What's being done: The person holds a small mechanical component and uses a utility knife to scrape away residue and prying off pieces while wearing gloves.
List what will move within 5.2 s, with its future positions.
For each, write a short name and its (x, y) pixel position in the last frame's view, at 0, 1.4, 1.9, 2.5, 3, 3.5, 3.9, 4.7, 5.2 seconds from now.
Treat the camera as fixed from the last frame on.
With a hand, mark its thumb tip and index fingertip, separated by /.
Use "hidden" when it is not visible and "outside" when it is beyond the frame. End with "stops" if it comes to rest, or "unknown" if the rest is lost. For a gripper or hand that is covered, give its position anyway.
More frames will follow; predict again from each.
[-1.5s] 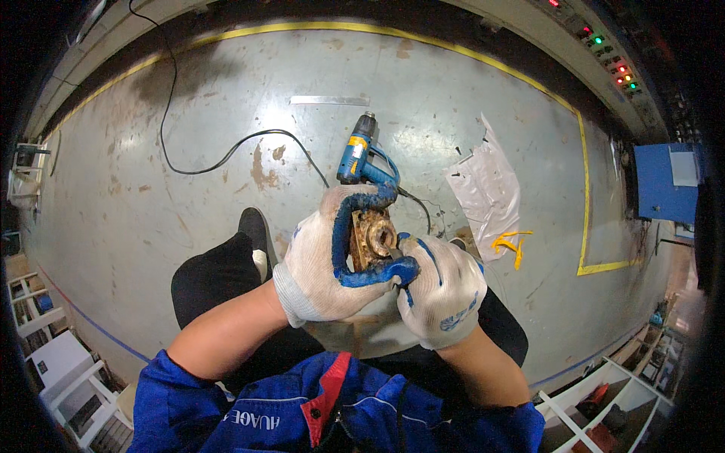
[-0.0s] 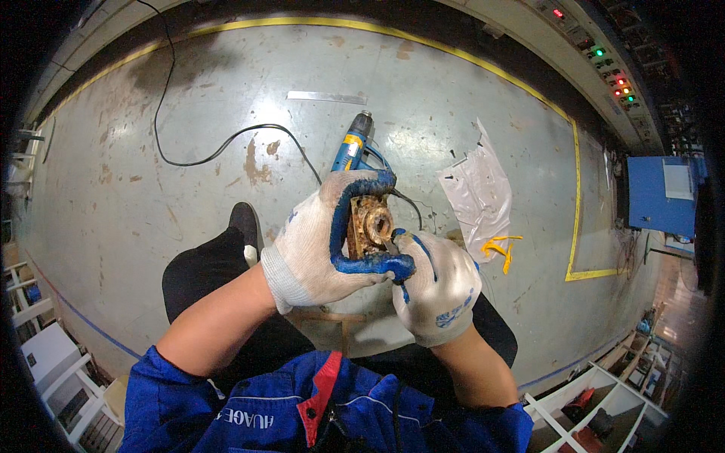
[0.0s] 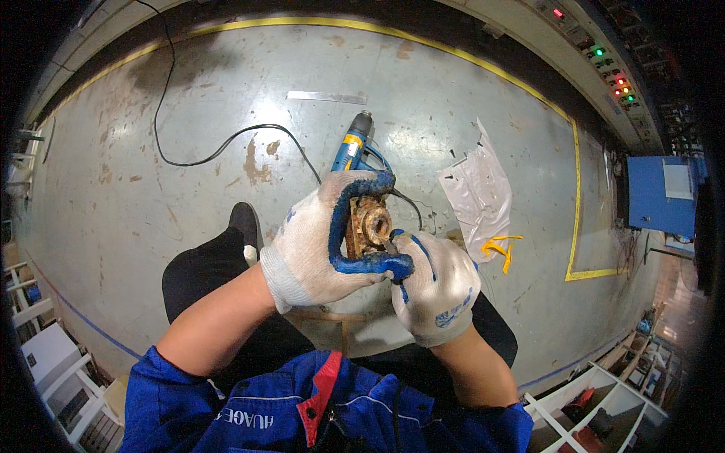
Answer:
square brass mechanical component: (369, 226) (368, 219) (337, 212) (358, 214) (376, 228) (382, 230) (384, 228) stops
yellow and black utility knife: (393, 250) hidden hidden hidden hidden hidden (436, 246) (427, 268) (432, 270)
left hand: (393, 278)/(373, 179) (400, 251)/(368, 182) (376, 259)/(332, 168) (385, 273)/(361, 171) (374, 262)/(392, 183) (377, 256)/(395, 187) (395, 260)/(396, 186) (399, 284)/(402, 193) (403, 281)/(399, 189)
right hand: (404, 280)/(402, 237) (407, 256)/(409, 224) (451, 225)/(458, 196) (396, 261)/(404, 225) (397, 261)/(409, 227) (394, 255)/(406, 227) (396, 248)/(414, 225) (412, 254)/(408, 245) (425, 248)/(416, 232)

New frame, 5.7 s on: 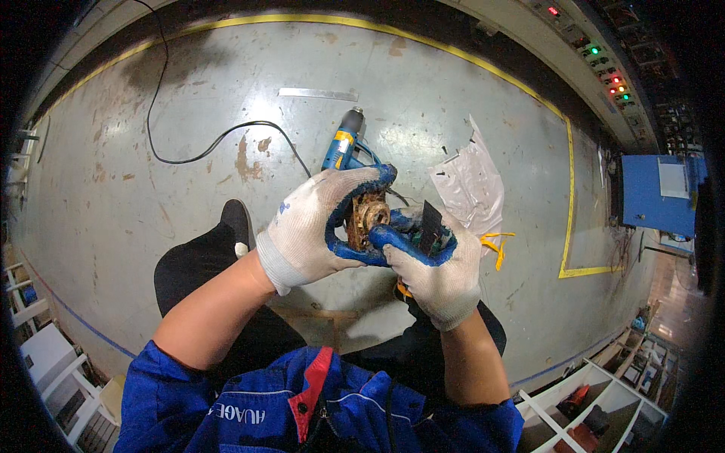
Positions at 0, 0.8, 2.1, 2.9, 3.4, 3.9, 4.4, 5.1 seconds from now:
square brass mechanical component: (368, 219) (370, 216) (345, 200) (345, 204) (343, 204) (344, 209) stops
yellow and black utility knife: (421, 251) (426, 232) (375, 226) (371, 223) (368, 221) (367, 224) (371, 217) (369, 224)
left hand: (378, 258)/(379, 172) (381, 250)/(376, 170) (372, 254)/(345, 157) (369, 240)/(339, 160) (355, 232)/(331, 155) (362, 238)/(337, 167) (373, 241)/(339, 176) (356, 235)/(340, 163)
right hand: (383, 247)/(392, 224) (380, 234)/(404, 207) (389, 253)/(387, 211) (382, 249)/(385, 214) (380, 245)/(384, 222) stops

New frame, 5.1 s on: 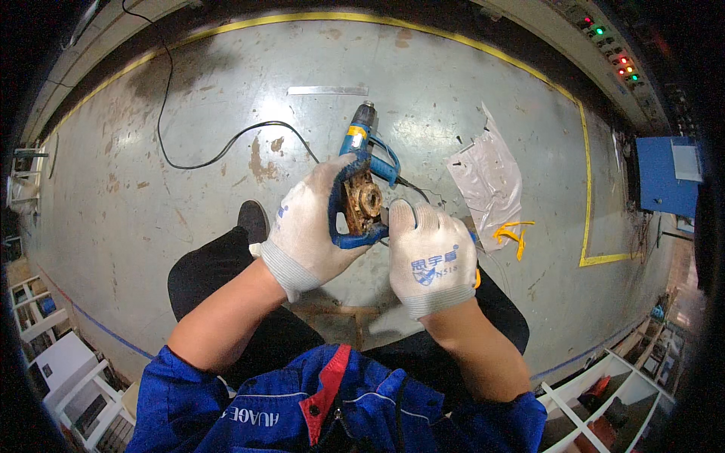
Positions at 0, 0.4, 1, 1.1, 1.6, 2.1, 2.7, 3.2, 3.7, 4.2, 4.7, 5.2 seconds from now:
left hand: (374, 229)/(352, 157) (384, 232)/(352, 163) (382, 234)/(355, 171) (381, 238)/(355, 169) (382, 238)/(356, 169) (389, 236)/(353, 174) (390, 224)/(357, 177) (384, 243)/(358, 164) (382, 243)/(358, 173) (385, 233)/(367, 178) (393, 245)/(377, 174) (395, 251)/(370, 161)
right hand: (404, 236)/(402, 214) (400, 233)/(398, 209) (406, 232)/(402, 207) (402, 233)/(402, 218) (395, 234)/(397, 220) (399, 229)/(396, 201) (386, 221)/(390, 191) (399, 230)/(395, 202) (401, 232)/(395, 199) (397, 224)/(397, 189) (391, 236)/(388, 198) (404, 240)/(394, 197)

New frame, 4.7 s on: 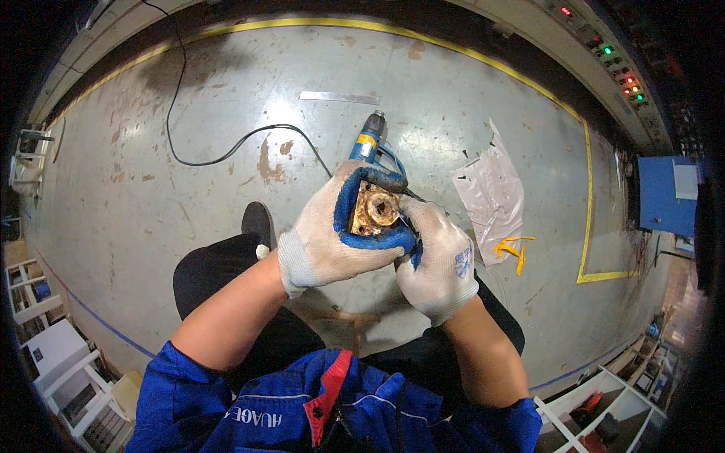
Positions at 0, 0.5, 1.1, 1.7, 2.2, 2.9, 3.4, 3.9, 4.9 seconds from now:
square brass mechanical component: (375, 210) (382, 211) (373, 209) (375, 227) (371, 214) (388, 217) (389, 224) (388, 224) (383, 211)
yellow and black utility knife: (408, 226) (410, 226) (398, 226) hidden hidden (448, 226) (438, 264) (442, 257) (409, 210)
left hand: (405, 254)/(393, 184) (406, 260)/(386, 171) (396, 249)/(380, 171) (401, 252)/(384, 186) (403, 273)/(374, 174) (406, 292)/(392, 169) (407, 285)/(407, 182) (406, 272)/(403, 188) (403, 263)/(389, 171)
right hand: (401, 245)/(401, 208) (413, 250)/(407, 207) (413, 248)/(406, 207) (410, 235)/(408, 201) (411, 242)/(415, 210) (413, 237)/(426, 211) (428, 237)/(426, 215) (420, 250)/(416, 216) (416, 241)/(427, 213)

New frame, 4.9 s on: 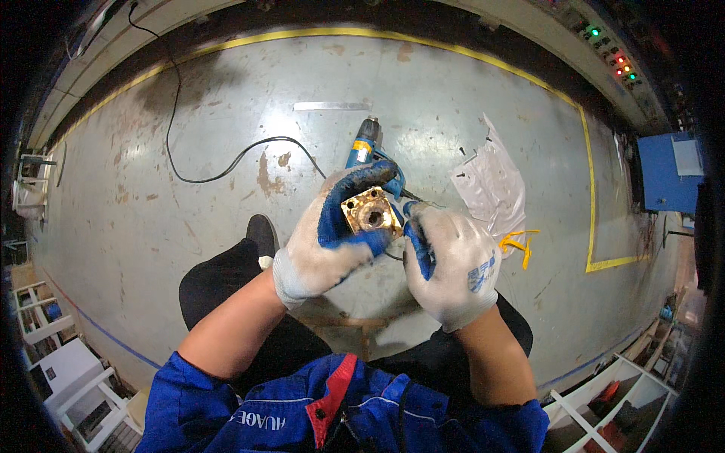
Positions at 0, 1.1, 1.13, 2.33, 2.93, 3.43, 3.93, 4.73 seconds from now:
yellow and black utility knife: (399, 212) (396, 239) (396, 239) (394, 245) (398, 238) (397, 235) stops
left hand: (393, 264)/(377, 175) (400, 263)/(379, 188) (401, 264)/(380, 190) (402, 277)/(382, 189) (403, 273)/(382, 183) (406, 270)/(375, 170) (400, 257)/(370, 176) (402, 261)/(373, 173)
right hand: (409, 242)/(417, 214) (412, 265)/(407, 227) (412, 265)/(407, 228) (411, 267)/(407, 237) (413, 259)/(411, 224) (412, 261)/(411, 225) (410, 257)/(414, 232) (411, 263)/(412, 226)

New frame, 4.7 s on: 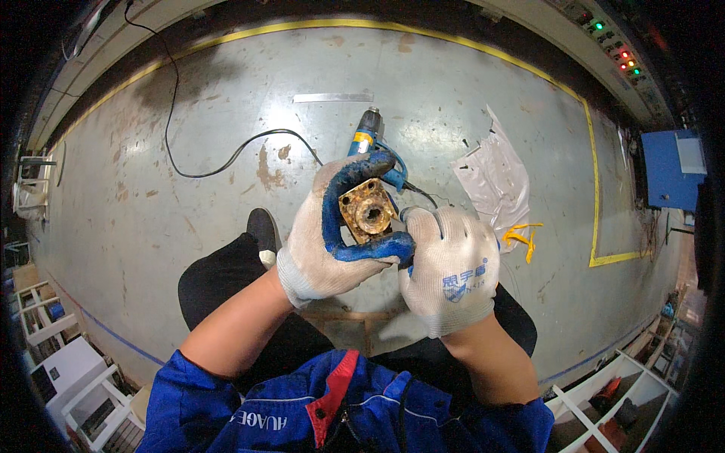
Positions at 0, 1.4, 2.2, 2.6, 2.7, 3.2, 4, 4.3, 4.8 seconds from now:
square brass mechanical component: (368, 212) (370, 219) (377, 223) (374, 216) (374, 215) (367, 203) (372, 217) (372, 213) (381, 224)
yellow and black utility knife: (399, 226) (395, 221) (400, 226) (401, 217) (400, 215) (402, 209) (397, 222) (399, 216) (450, 249)
left hand: (403, 258)/(373, 165) (400, 248)/(378, 177) (403, 252)/(381, 177) (401, 240)/(373, 175) (403, 238)/(373, 174) (408, 238)/(371, 163) (401, 250)/(381, 173) (407, 244)/(381, 176) (403, 281)/(391, 165)
right hand: (413, 259)/(414, 221) (408, 243)/(409, 216) (413, 256)/(414, 231) (414, 243)/(416, 221) (412, 241)/(416, 219) (413, 239)/(416, 211) (410, 251)/(412, 223) (408, 243)/(412, 219) (414, 248)/(414, 215)

